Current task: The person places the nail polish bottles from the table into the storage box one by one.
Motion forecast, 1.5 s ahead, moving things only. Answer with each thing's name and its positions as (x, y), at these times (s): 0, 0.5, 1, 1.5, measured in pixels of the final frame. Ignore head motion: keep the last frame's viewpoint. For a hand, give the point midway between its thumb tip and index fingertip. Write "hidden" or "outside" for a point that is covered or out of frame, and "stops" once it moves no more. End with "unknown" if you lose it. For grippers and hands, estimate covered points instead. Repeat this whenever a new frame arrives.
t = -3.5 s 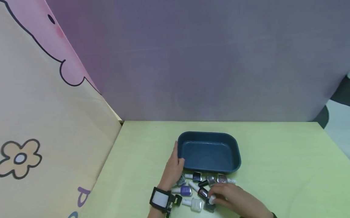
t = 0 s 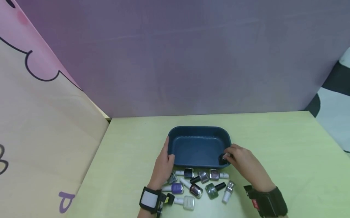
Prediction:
right hand: (225, 156) (224, 154) (222, 154) (209, 163)

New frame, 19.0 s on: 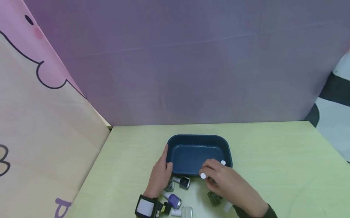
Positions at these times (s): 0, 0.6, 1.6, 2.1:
dark maroon nail polish bottle with white cap: (207, 178) (208, 174) (211, 172) (211, 172)
right hand: (204, 179) (207, 174) (209, 171) (209, 170)

